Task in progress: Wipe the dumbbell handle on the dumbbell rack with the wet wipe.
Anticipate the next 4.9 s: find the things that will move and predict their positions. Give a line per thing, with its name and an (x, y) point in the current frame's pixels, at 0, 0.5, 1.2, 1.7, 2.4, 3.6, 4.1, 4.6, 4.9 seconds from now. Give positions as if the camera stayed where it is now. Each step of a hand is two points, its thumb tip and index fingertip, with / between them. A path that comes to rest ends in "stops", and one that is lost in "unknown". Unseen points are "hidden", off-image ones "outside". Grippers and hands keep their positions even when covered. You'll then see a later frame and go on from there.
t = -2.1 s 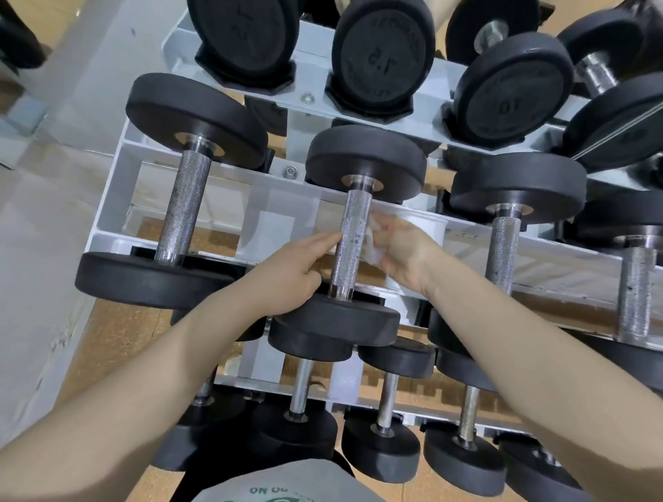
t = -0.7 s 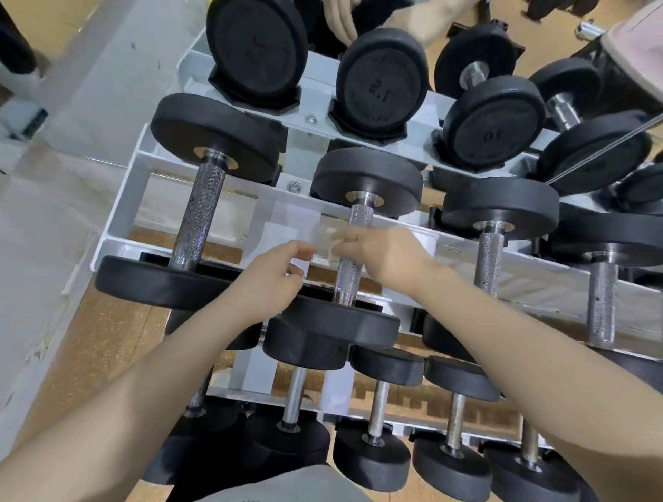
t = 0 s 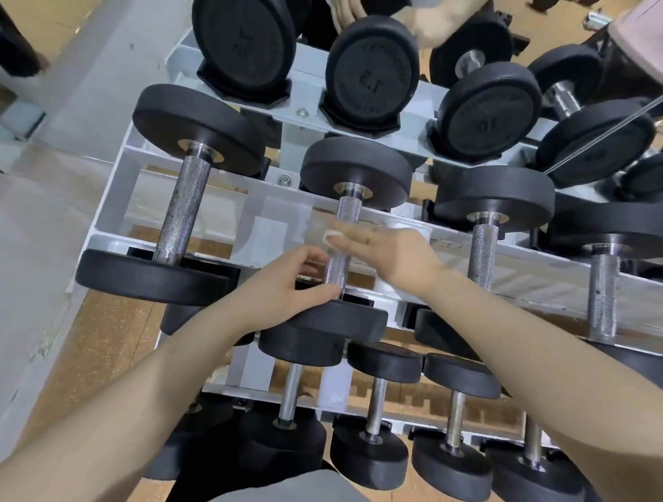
crumpled white wet wipe: (331, 238) (335, 240) (353, 208) (383, 260) (387, 304) (514, 302) (541, 276) (502, 232) (478, 269)
left hand: (340, 286)/(335, 257) (343, 289)/(322, 228) (338, 285)/(323, 233) (341, 288)/(329, 231) (398, 268)/(399, 256) (510, 284)/(525, 275) (510, 266)/(518, 280) (486, 290)/(482, 284) (481, 298)/(486, 292)
right hand: (378, 253)/(334, 240) (386, 256)/(332, 235) (394, 230)/(347, 200) (423, 309)/(368, 269) (388, 284)/(374, 258) (518, 290)/(499, 271) (560, 274)/(582, 291) (503, 239)/(497, 239) (503, 287)/(484, 278)

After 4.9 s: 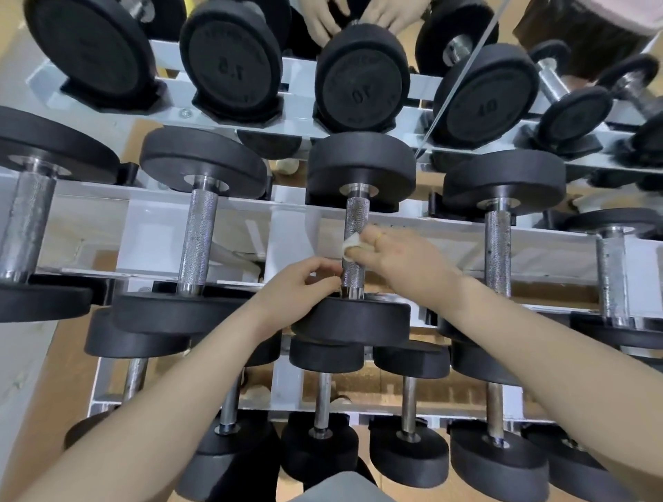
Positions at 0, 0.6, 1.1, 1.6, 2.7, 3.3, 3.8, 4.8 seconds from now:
crumpled white wet wipe: (352, 245) (356, 214) (356, 212) (358, 237) (365, 258) (377, 211) (373, 241) (332, 262)
left hand: (341, 275)/(352, 268) (319, 282)/(352, 252) (319, 280)/(348, 254) (318, 281)/(350, 254) (320, 278)/(353, 251) (317, 278)/(348, 250) (315, 280)/(349, 251) (327, 276)/(330, 295)
right hand: (379, 261)/(362, 254) (380, 227)/(361, 221) (376, 223)/(358, 217) (382, 243)/(359, 240) (384, 254)/(362, 261) (382, 210)/(376, 215) (373, 247)/(364, 240) (354, 272)/(353, 277)

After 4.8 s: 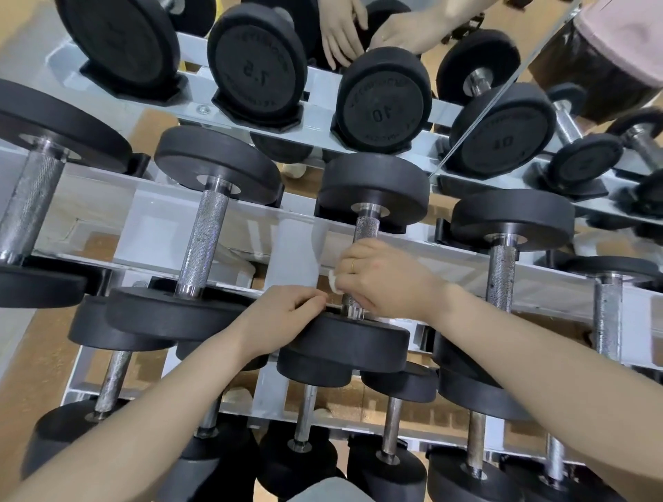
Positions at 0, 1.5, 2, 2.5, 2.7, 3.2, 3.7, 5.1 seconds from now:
crumpled white wet wipe: (336, 279) hidden (404, 243) (371, 275) (376, 254) (372, 272) (385, 273) (351, 258)
left hand: (332, 295)/(330, 312) (321, 293)/(316, 312) (339, 296)/(349, 294) (344, 301)/(355, 297) (344, 301)/(354, 297) (343, 301)/(354, 297) (340, 302)/(354, 298) (311, 323)/(313, 306)
right hand: (357, 292)/(355, 296) (324, 271)/(360, 270) (413, 230)/(395, 246) (366, 255)/(343, 260) (371, 230)/(357, 231) (361, 253)/(345, 251) (380, 260)/(371, 263) (353, 271)/(353, 274)

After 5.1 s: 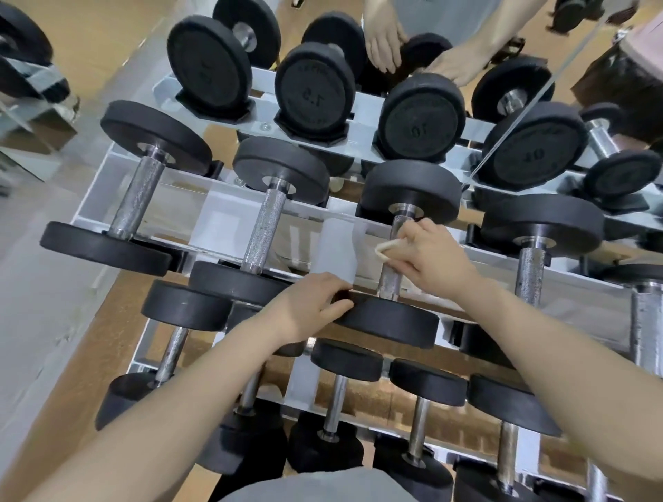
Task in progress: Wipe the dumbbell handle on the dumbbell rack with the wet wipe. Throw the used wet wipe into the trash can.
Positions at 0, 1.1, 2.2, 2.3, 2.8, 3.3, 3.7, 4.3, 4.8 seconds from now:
crumpled white wet wipe: (387, 248) (306, 419) outside outside hidden outside outside hidden hidden
left hand: (351, 300)/(352, 289) (298, 402)/(303, 419) outside outside unknown
right hand: (389, 259)/(388, 264) (330, 408)/(316, 397) outside outside outside unknown

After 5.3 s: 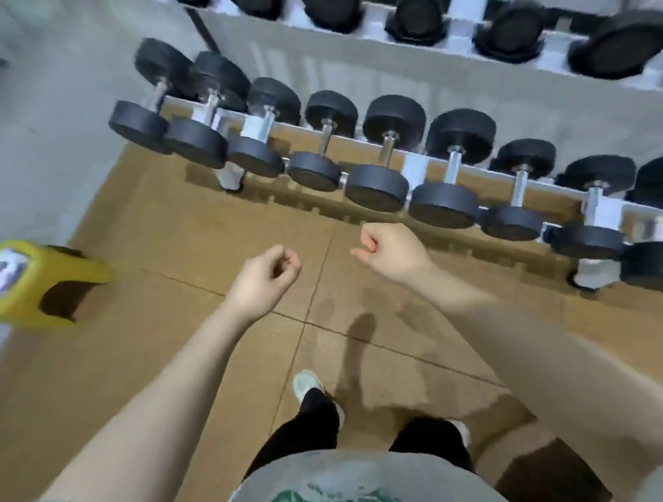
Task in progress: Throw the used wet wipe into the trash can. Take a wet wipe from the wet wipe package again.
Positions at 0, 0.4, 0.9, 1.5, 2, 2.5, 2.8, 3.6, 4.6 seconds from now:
left hand: (296, 265)/(299, 270) outside outside outside (2, 280)/outside (6, 283)/outside (7, 284)/outside outside outside
right hand: (352, 252)/(375, 250) (64, 244)/(68, 232) outside outside outside/(4, 269) outside outside outside (1, 267)/(1, 268)

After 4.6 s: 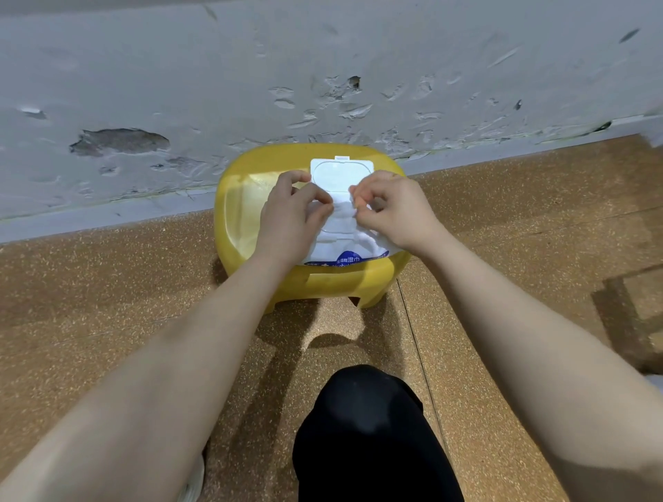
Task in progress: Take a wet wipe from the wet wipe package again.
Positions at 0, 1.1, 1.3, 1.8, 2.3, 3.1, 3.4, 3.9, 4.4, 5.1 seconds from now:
white wet wipe sheet: (346, 211) (350, 212) (351, 209) (379, 163) (403, 199) (362, 204) (370, 189) (429, 195) (443, 195) outside
torn piece of white wet wipe: hidden hidden hidden hidden hidden hidden hidden (330, 199) (357, 203) (346, 214)
left hand: (326, 205)/(324, 203) (328, 207)/(326, 207) (327, 206)/(326, 204) (354, 205)/(305, 143) (372, 180)/(382, 191) (350, 190)/(352, 197) (311, 188)/(316, 187) (276, 169)/(290, 171) (347, 192)/(340, 200) outside
right hand: (361, 213)/(358, 214) (360, 214)/(365, 209) (365, 208)/(370, 201) (399, 176)/(381, 166) (412, 182)/(416, 181) (368, 187)/(361, 194) (422, 170)/(411, 164) (439, 202)/(422, 184) (446, 194)/(427, 182) outside

